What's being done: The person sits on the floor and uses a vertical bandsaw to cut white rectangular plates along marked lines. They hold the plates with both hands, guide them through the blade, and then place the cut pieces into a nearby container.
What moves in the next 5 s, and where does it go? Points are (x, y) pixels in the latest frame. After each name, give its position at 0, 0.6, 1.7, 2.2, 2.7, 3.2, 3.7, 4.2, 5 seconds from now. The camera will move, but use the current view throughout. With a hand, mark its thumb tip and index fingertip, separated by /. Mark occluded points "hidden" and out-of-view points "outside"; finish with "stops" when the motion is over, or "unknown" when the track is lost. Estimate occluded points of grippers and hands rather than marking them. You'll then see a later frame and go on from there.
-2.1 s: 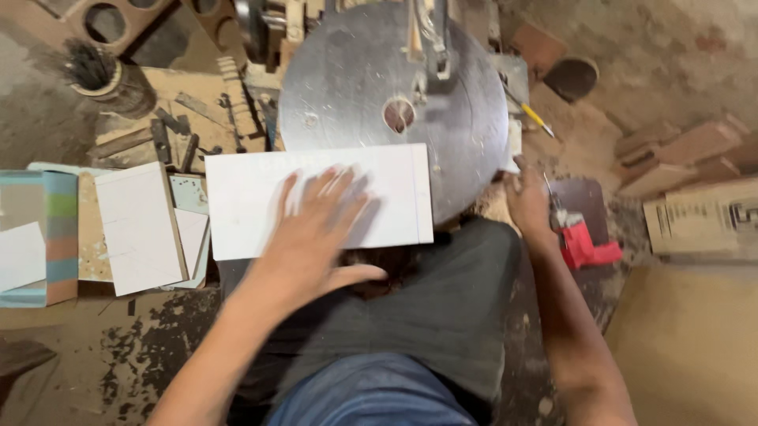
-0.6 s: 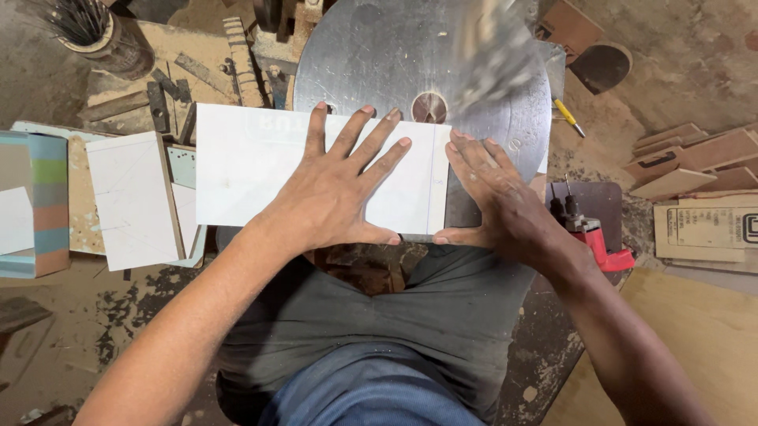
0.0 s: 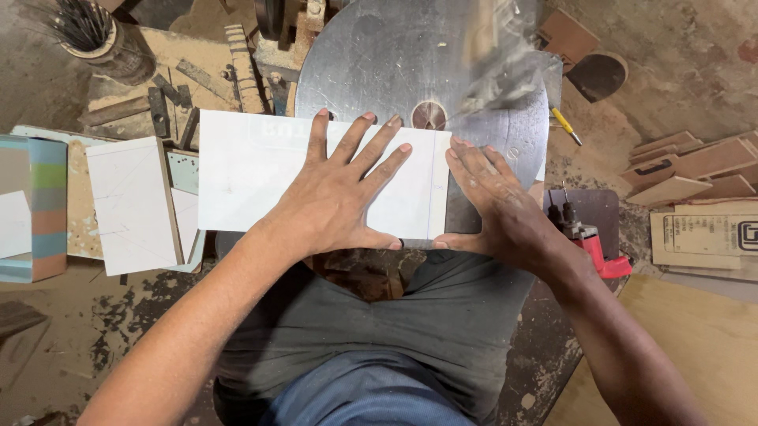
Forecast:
right hand: (441, 246)/(454, 150) (443, 243)/(454, 150) (447, 245)/(456, 150) (448, 240)/(455, 143) (451, 240)/(457, 142) (449, 236)/(455, 139) (448, 232)/(454, 136) (450, 234)/(450, 135) (446, 229)/(453, 132)

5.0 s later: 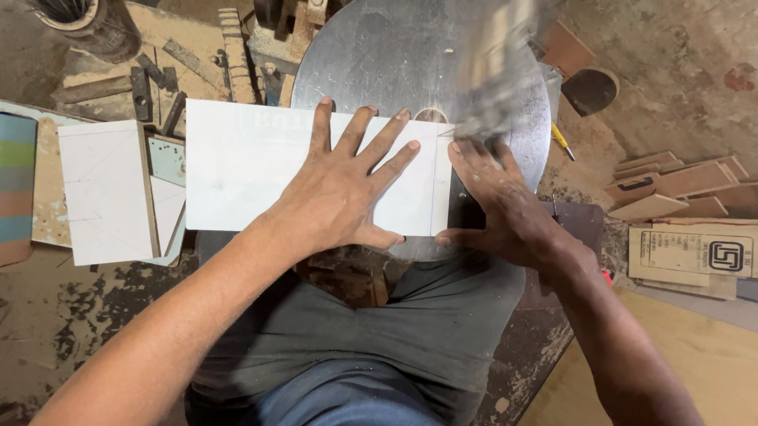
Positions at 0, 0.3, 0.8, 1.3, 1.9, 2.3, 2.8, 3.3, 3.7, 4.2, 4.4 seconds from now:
long white rectangular plate: (319, 172) (317, 168) (319, 168) (322, 171) (322, 168) (318, 165) (319, 161) (324, 159) (322, 155) stops
left hand: (394, 249)/(410, 144) (393, 248)/(410, 143) (395, 247)/(412, 141) (395, 245)/(409, 138) (398, 245)/(411, 135) (395, 244)/(411, 133) (398, 239)/(413, 128) (401, 238)/(417, 126) (400, 236)/(415, 122) (400, 233)/(415, 120) (400, 231)/(415, 115)
right hand: (442, 240)/(455, 144) (441, 239)/(455, 143) (441, 238)/(452, 142) (440, 233)/(450, 141) (441, 234)/(448, 138) (440, 232)/(446, 150) (443, 228)/(447, 149) (448, 224)/(454, 137) (444, 224)/(447, 137) (444, 220)/(457, 124) (445, 218)/(453, 124)

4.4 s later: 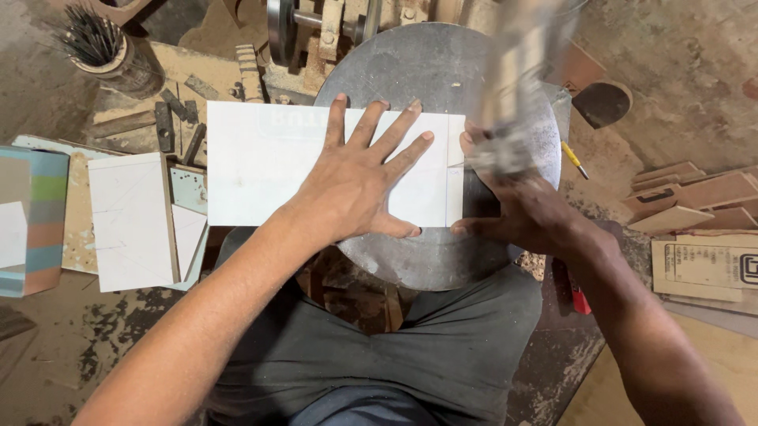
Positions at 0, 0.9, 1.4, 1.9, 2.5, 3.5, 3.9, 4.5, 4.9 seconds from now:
long white rectangular plate: (335, 167) (334, 160) (329, 152) (329, 149) (328, 145) (331, 137) (334, 134) (335, 128) (335, 126)
left hand: (412, 243)/(425, 133) (415, 238)/(430, 130) (413, 235)/(432, 126) (413, 232)/(433, 122) (414, 227)/(436, 116) (417, 221)/(439, 110) (417, 218)/(441, 108) stops
right hand: (456, 231)/(463, 140) (461, 226)/(469, 150) (461, 225)/(483, 171) (457, 219)/(471, 165) (460, 219)/(471, 167) (461, 215)/(475, 168) (468, 214)/(480, 166) (470, 208)/(487, 168) (474, 207)/(471, 186)

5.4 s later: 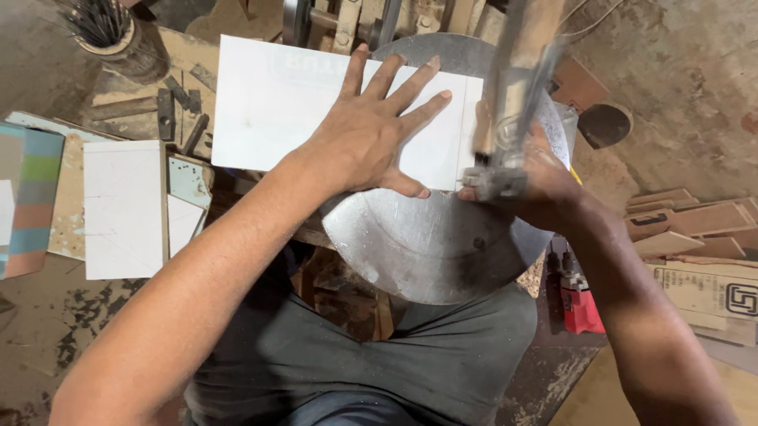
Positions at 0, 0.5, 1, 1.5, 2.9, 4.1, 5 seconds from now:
long white rectangular plate: (348, 118) (355, 118) (358, 117) (359, 113) (81, 222) (54, 220) (54, 220)
white plate with zigzag pencil marks: (124, 209) (124, 209) (124, 209) (124, 209) (124, 209) (129, 223) (165, 206)
narrow white offcut strip: hidden hidden (471, 130) (470, 124) (80, 202) (32, 208) (32, 208)
left hand: (421, 202)/(445, 94) (427, 201)/(448, 95) (427, 198)/(447, 91) (426, 193)/(445, 84) (87, 254)/(98, 251) (196, 209)/(155, 204) (206, 248)/(215, 247)
right hand: (470, 197)/(476, 173) (493, 191)/(474, 183) (489, 164)/(469, 177) (487, 203)/(481, 136) (378, 302)/(375, 286) (401, 307)/(400, 302) (395, 300)/(394, 295)

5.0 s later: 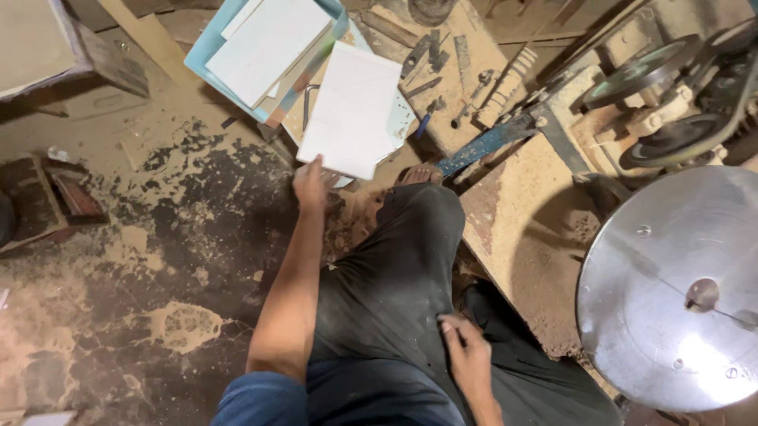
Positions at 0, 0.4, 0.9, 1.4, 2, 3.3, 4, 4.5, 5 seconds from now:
white plate with zigzag pencil marks: (351, 110) (434, 113) (453, 170) (442, 265) (561, 374) (670, 411) stops
small white square plate with diagonal line: (345, 133) (345, 133) (350, 133) (349, 110) (444, 174) (657, 355) (676, 348) (678, 346) (681, 343)
left hand: (321, 153)/(323, 155) (396, 177)/(391, 168) (357, 143)/(341, 115) (366, 149)/(338, 89) (399, 246)/(452, 163) (574, 364)/(680, 309) (584, 357)/(686, 304) (584, 357)/(683, 298) (587, 358)/(685, 295)
right hand: (450, 321)/(447, 315) (478, 178)/(484, 168) (469, 215)/(474, 206) (481, 311)/(481, 295) (543, 408)/(534, 395) (649, 358)/(670, 337) (671, 359)/(688, 338) (674, 354)/(690, 334) (678, 350)/(694, 330)

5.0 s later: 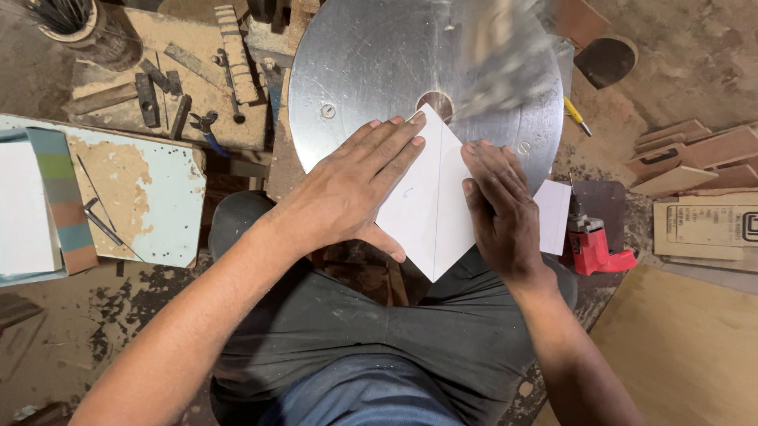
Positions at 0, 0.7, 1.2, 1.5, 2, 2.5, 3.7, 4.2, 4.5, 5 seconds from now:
small white square plate with diagonal line: (429, 193) (427, 187) (427, 186) (424, 184) (424, 181) (425, 178) (424, 172) (424, 169) (424, 166) (424, 162)
left hand: (392, 268)/(415, 136) (392, 262)/(410, 130) (393, 259)/(410, 127) (389, 257)/(411, 126) (390, 254)/(409, 125) (391, 251)/(408, 121) (389, 244)/(409, 114) (388, 243)/(410, 111) (388, 242)/(409, 110) (387, 238)/(409, 104)
right hand: (469, 181)/(466, 150) (470, 175)/(462, 145) (470, 171)/(462, 141) (468, 172)/(461, 143) (466, 168)/(459, 138) (469, 161)/(460, 132) (468, 155)/(460, 127) (470, 153)/(462, 123) (470, 153)/(463, 126) (469, 147)/(464, 124)

